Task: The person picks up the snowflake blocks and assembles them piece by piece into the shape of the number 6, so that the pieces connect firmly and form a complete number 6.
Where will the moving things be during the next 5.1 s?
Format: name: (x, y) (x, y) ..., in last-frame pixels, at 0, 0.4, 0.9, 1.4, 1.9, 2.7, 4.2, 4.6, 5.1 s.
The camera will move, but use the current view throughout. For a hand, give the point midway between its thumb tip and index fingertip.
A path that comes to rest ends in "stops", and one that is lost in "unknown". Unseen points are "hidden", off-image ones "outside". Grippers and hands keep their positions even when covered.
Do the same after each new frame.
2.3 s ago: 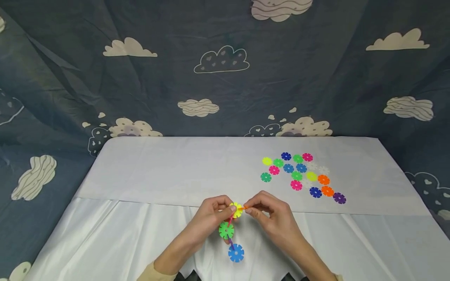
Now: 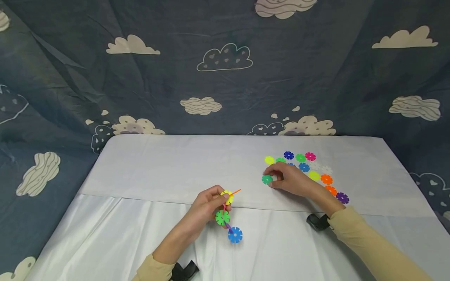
multicolored snowflake block chain: (223, 218) (224, 219) (225, 218) (225, 217) (226, 222) (225, 227) (230, 231) (230, 229) (228, 220)
teal green snowflake block: (267, 180) (267, 182) (263, 186) (261, 191) (257, 195) (252, 203) (244, 201) (241, 196) (232, 190)
left hand: (236, 198) (236, 199) (236, 198) (238, 197) (241, 202) (241, 210) (250, 203) (245, 200) (239, 194)
right hand: (273, 180) (272, 181) (269, 186) (266, 188) (262, 192) (256, 201) (252, 198) (256, 193) (275, 184)

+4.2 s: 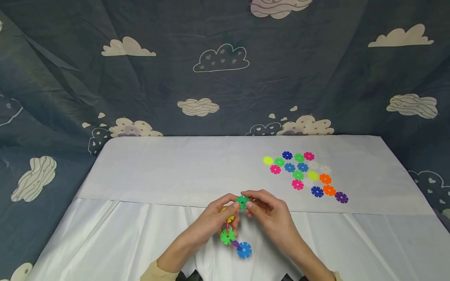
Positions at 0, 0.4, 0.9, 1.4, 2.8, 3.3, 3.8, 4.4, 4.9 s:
multicolored snowflake block chain: (229, 233) (229, 230) (226, 221) (222, 219) (223, 216) (224, 216) (227, 217) stops
teal green snowflake block: (242, 202) (239, 198) (230, 191) (224, 187) (224, 187) (223, 187) (226, 188) stops
purple snowflake block: (342, 197) (342, 197) (342, 197) (342, 197) (340, 197) (334, 196) (303, 193) (280, 190) (266, 193)
left hand: (248, 204) (244, 201) (237, 195) (229, 192) (232, 192) (231, 194) stops
right hand: (250, 199) (255, 194) (273, 184) (297, 181) (345, 196) (338, 193) (309, 188) (286, 186) (273, 190)

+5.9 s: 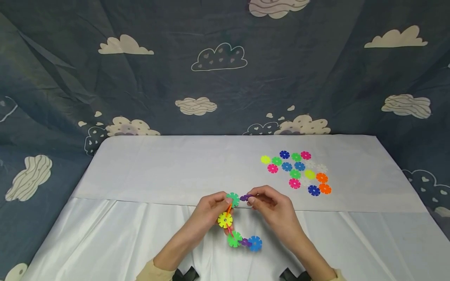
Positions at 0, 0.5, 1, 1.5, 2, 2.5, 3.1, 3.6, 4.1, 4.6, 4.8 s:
teal green snowflake block: (233, 200) (235, 202) (235, 204) (235, 205) (234, 206) (226, 198) (223, 196) (223, 196) (224, 196) stops
purple snowflake block: (246, 197) (246, 199) (246, 201) (244, 203) (243, 203) (234, 193) (231, 189) (232, 190) (233, 190) stops
dark blue snowflake block: (314, 190) (314, 190) (314, 190) (314, 190) (314, 190) (314, 190) (314, 190) (314, 190) (312, 190) (311, 192) (302, 184)
left hand: (239, 204) (242, 205) (242, 205) (241, 207) (241, 208) (235, 200) stops
right hand: (254, 197) (253, 199) (253, 201) (252, 203) (250, 204) (254, 193) (288, 181) (313, 184) (315, 190) (314, 190) (307, 183)

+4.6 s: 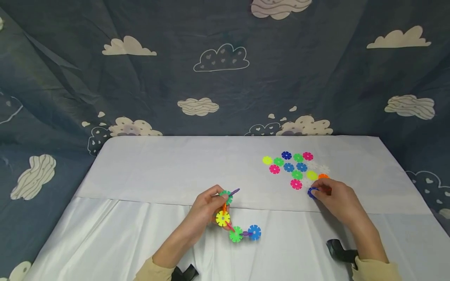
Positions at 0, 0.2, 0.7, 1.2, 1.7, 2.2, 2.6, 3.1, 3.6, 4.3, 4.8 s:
multicolored snowflake block chain: (225, 222) (225, 223) (227, 224) (227, 227) (228, 227) (227, 229) (231, 223) (229, 225) (226, 231) stops
teal green snowflake block: (226, 197) (227, 199) (230, 200) (234, 204) (234, 205) (234, 207) (233, 204) (232, 209) (227, 214) (221, 213) (219, 214)
purple snowflake block: (235, 191) (236, 193) (239, 195) (244, 200) (245, 202) (244, 205) (243, 199) (236, 201) hidden hidden hidden
dark blue snowflake block: (313, 192) (304, 184) (283, 184) (257, 197) (256, 197) (252, 203) (251, 195) (242, 195) (238, 198) (230, 195) (229, 196)
left hand: (235, 199) (235, 200) (238, 202) (243, 206) (243, 206) (242, 208) (242, 203) (242, 198) (242, 199) (236, 198) (235, 199)
right hand: (316, 191) (309, 183) (289, 180) (264, 192) (262, 193) (257, 199) (256, 192) (251, 195) (252, 196) (303, 183) (336, 185)

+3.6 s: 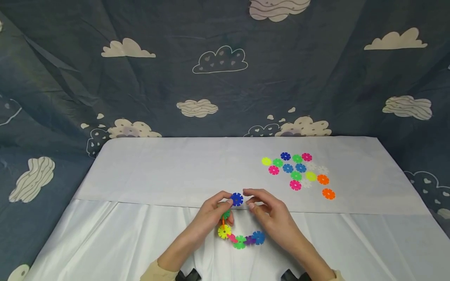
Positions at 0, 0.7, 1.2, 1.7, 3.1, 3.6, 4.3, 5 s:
multicolored snowflake block chain: (225, 232) (221, 231) (222, 233) (223, 233) (225, 232) (228, 233) (232, 238) (234, 244)
teal green snowflake block: (226, 215) (220, 214) (219, 215) (218, 214) (220, 215) (222, 216) (225, 219) (227, 225)
purple snowflake block: hidden hidden hidden (224, 206) (225, 206) (227, 206) (230, 210) (233, 217)
dark blue snowflake block: (237, 199) (230, 197) (229, 197) (228, 197) (229, 196) (231, 197) (235, 201) (239, 206)
orange snowflake block: (328, 194) (328, 194) (328, 194) (328, 194) (278, 194) (256, 197) (248, 199) (246, 205)
left hand: (241, 200) (236, 199) (234, 200) (233, 199) (235, 198) (238, 199) (241, 203) (244, 209)
right hand: (252, 197) (302, 183) (335, 186) (332, 194) (283, 193) (265, 196) (256, 200) (255, 206)

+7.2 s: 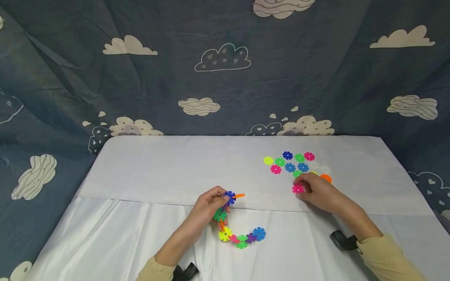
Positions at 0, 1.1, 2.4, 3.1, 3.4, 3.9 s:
teal green snowflake block: (221, 215) (222, 219) (222, 224) stops
dark blue snowflake block: (230, 197) (231, 201) (232, 206) stops
orange snowflake block: (240, 195) (242, 199) (242, 204) stops
pink snowflake block: (298, 189) (268, 201) (253, 204) stops
left hand: (236, 199) (241, 202) (241, 209) stops
right hand: (300, 190) (271, 199) (258, 200) (256, 204) (254, 204) (254, 200)

